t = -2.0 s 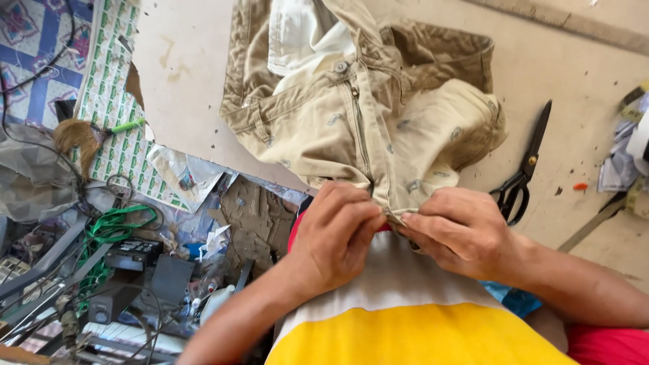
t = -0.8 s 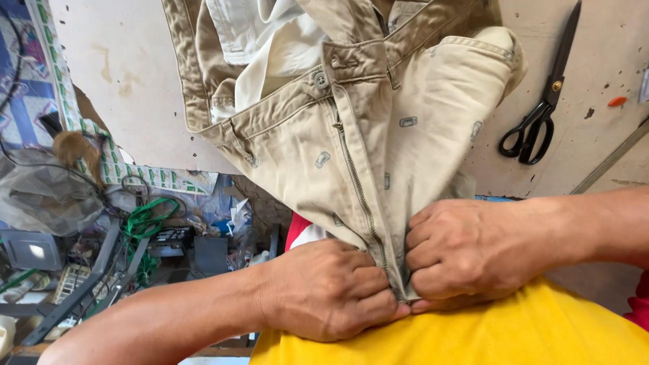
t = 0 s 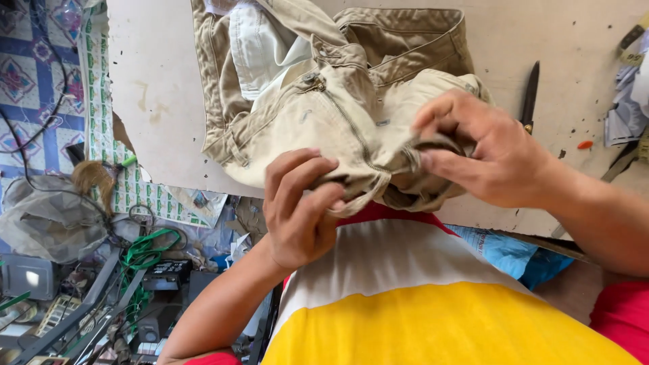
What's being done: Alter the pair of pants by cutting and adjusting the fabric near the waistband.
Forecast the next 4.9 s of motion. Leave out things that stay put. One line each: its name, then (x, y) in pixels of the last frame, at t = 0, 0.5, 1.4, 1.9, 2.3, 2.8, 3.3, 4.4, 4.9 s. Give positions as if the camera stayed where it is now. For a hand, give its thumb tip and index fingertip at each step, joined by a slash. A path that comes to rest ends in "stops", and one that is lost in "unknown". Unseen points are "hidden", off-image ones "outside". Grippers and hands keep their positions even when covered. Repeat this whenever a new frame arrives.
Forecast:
khaki pants: (340, 106) (331, 104) (321, 101) (318, 106) (324, 108) (335, 81) (298, 17) (325, 38) (326, 37)
left hand: (330, 199)/(338, 190) (347, 196)/(314, 189) (345, 191)/(336, 190) (334, 193)/(330, 187) (320, 177)/(313, 166) (284, 137)/(267, 110) (147, 40)/(116, 36) (342, 142)/(330, 109) (318, 69)/(326, 62)
right hand: (420, 160)/(417, 135) (427, 198)/(394, 184) (377, 196)/(374, 199) (367, 217)/(363, 216) (378, 210)/(378, 216) (381, 185)/(386, 181) unknown

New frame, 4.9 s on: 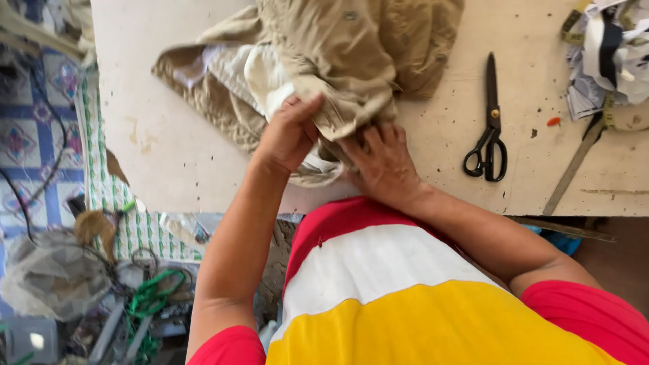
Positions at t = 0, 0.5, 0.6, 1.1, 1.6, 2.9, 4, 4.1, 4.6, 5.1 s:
khaki pants: (324, 66) (209, 61) (303, 91) (361, 130) (295, 88) (306, 103) (317, 117) (316, 116) (311, 127) (303, 131)
black tailor's scissors: (492, 124) (492, 124) (492, 124) (492, 124) (492, 124) (492, 124) (448, 201) (441, 201) (426, 200) (399, 169)
left hand: (320, 93)/(327, 87) outside outside (361, 211)/(346, 165) (316, 169)/(303, 115) (336, 149)/(336, 138) (375, 168)/(362, 155) (351, 153)/(356, 138) (354, 181)/(344, 164) (426, 232)/(420, 185)
right hand: (340, 169)/(338, 137) outside (513, 53)/(503, 7) (370, 146)/(355, 141) (344, 125)/(343, 98) (367, 127)/(371, 102) (462, 247)/(457, 235) (453, 247)/(450, 231) (448, 239)/(444, 230) (432, 250)/(405, 207)

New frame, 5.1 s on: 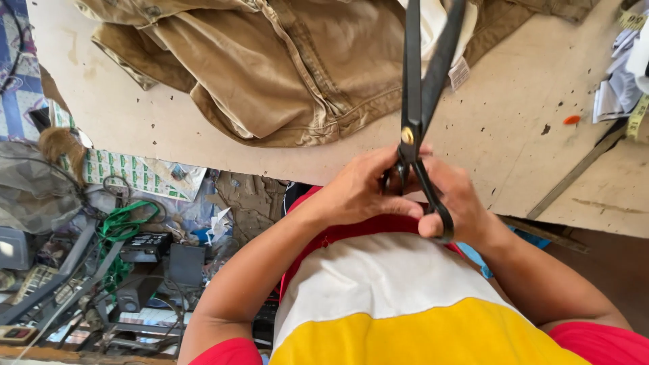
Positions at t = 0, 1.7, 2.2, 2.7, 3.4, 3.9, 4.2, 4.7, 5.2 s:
khaki pants: (294, 66) (109, 180) (299, 171) (306, 187) (327, 196) (358, 219) (385, 183) (393, 191) (368, 190)
black tailor's scissors: (411, 142) hidden (368, 233) (344, 234) (307, 237) (336, 262) (352, 290) (354, 277) (335, 249)
left hand: (420, 215)/(425, 159) (59, 148)/(51, 160) (248, 174)/(261, 179) (260, 199)/(269, 191) (255, 265)/(235, 200) (292, 232)/(285, 220) (283, 201)/(270, 215) (286, 192)/(281, 206) (291, 194)/(285, 199)

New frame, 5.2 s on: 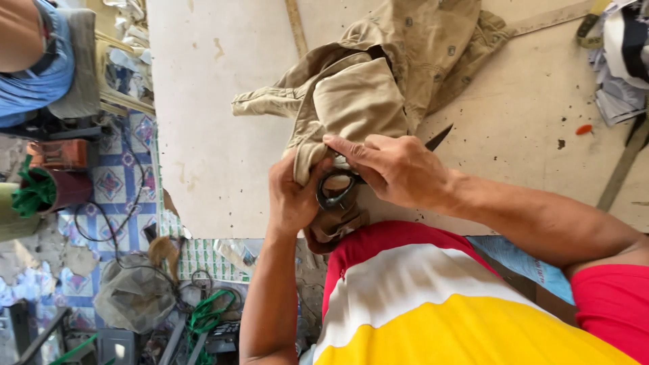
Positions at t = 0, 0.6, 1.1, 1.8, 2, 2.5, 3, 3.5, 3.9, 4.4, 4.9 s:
black tailor's scissors: (370, 177) (367, 173) (364, 186) (363, 184) (361, 183) (357, 180) (359, 182) (363, 174) (377, 185) (359, 156) (340, 176)
left hand: (332, 156)/(329, 162) (323, 162)/(325, 163) (331, 168)/(325, 170) (341, 177)/(335, 170) (335, 174)/(331, 167) (340, 169)/(332, 171) (330, 166)/(327, 173) (330, 169)/(328, 184) (322, 164)/(319, 177) (328, 167)/(325, 176) (301, 149)/(290, 141)
right hand: (356, 158)/(327, 137) (353, 156)/(325, 134) (349, 169)/(321, 143) (349, 167)/(320, 141) (348, 160)/(320, 139) (344, 166)/(325, 133) (340, 166)/(320, 133) (346, 156)/(324, 133) (345, 159)/(321, 137) (348, 150)/(326, 134) (326, 168)/(310, 130)

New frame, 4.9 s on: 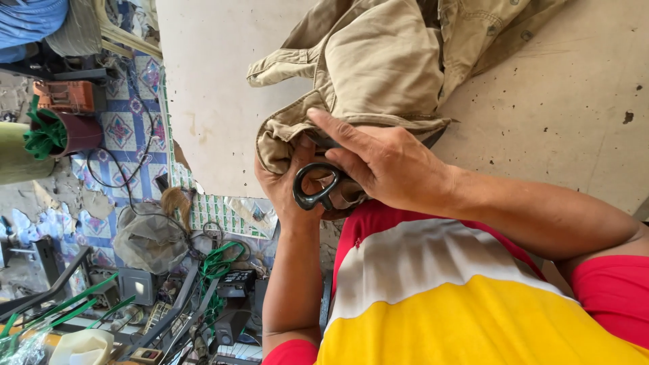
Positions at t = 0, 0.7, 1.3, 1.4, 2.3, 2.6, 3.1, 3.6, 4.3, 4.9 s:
khaki pants: (390, 66) (387, 66) (361, 84) (365, 86) (351, 98) (340, 102) (341, 96) (345, 100) (346, 103) (345, 98)
black tailor's scissors: (350, 174) (357, 164) (476, 136) (531, 129) (541, 167) (541, 167) (541, 167) (541, 167) (541, 167) (546, 156)
left hand: (306, 133)/(294, 122) (311, 140)/(290, 134) (264, 144)/(215, 125) (272, 140)/(235, 118) (289, 177)/(297, 175) (293, 180)/(302, 178) (308, 189)/(312, 188) (330, 193)/(328, 191) (307, 212)/(282, 163) (280, 196)/(279, 191)
right hand: (334, 157)/(317, 112) (341, 141)/(314, 106) (453, 128)/(445, 106) (505, 116)/(505, 104) (307, 201)/(318, 186) (311, 195)/(305, 188) (336, 191)/(339, 203) (340, 198)/(346, 211) (393, 168)/(389, 160) (521, 156)/(549, 137)

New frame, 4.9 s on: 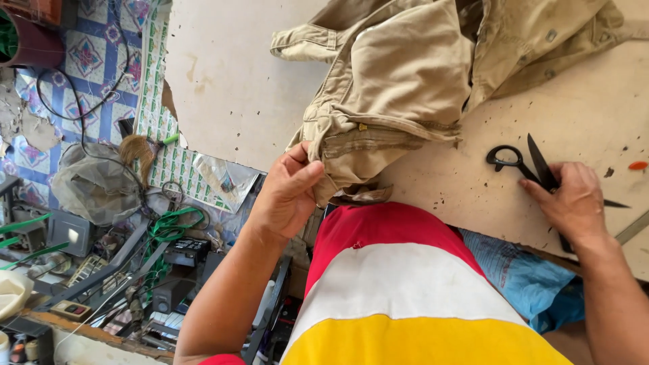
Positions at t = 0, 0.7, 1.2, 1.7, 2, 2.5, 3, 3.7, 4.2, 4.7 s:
khaki pants: (421, 76) (443, 85) (429, 90) (421, 98) (413, 96) (418, 85) (401, 92) (425, 84) stops
black tailor's scissors: (550, 188) (416, 228) (375, 210) (394, 221) (413, 226) (421, 218) (418, 201) (420, 203) (417, 226) (432, 208)
left hand: (320, 163)/(317, 157) (343, 145)/(330, 138) (343, 147)/(335, 131) (357, 167)/(341, 128) (357, 163)/(346, 113) (359, 140)/(330, 105) (346, 126)/(335, 118) (381, 155)/(352, 127) (355, 137)/(335, 92) (330, 123)/(319, 102)
right hand: (526, 183)/(554, 171) (419, 204)/(405, 155) (370, 182)/(353, 134) (390, 182)/(361, 139) (405, 182)/(374, 140) (404, 166)/(376, 128) (408, 151)/(372, 124) (407, 148)/(380, 120) (424, 159)/(398, 126) (416, 164)/(393, 123)

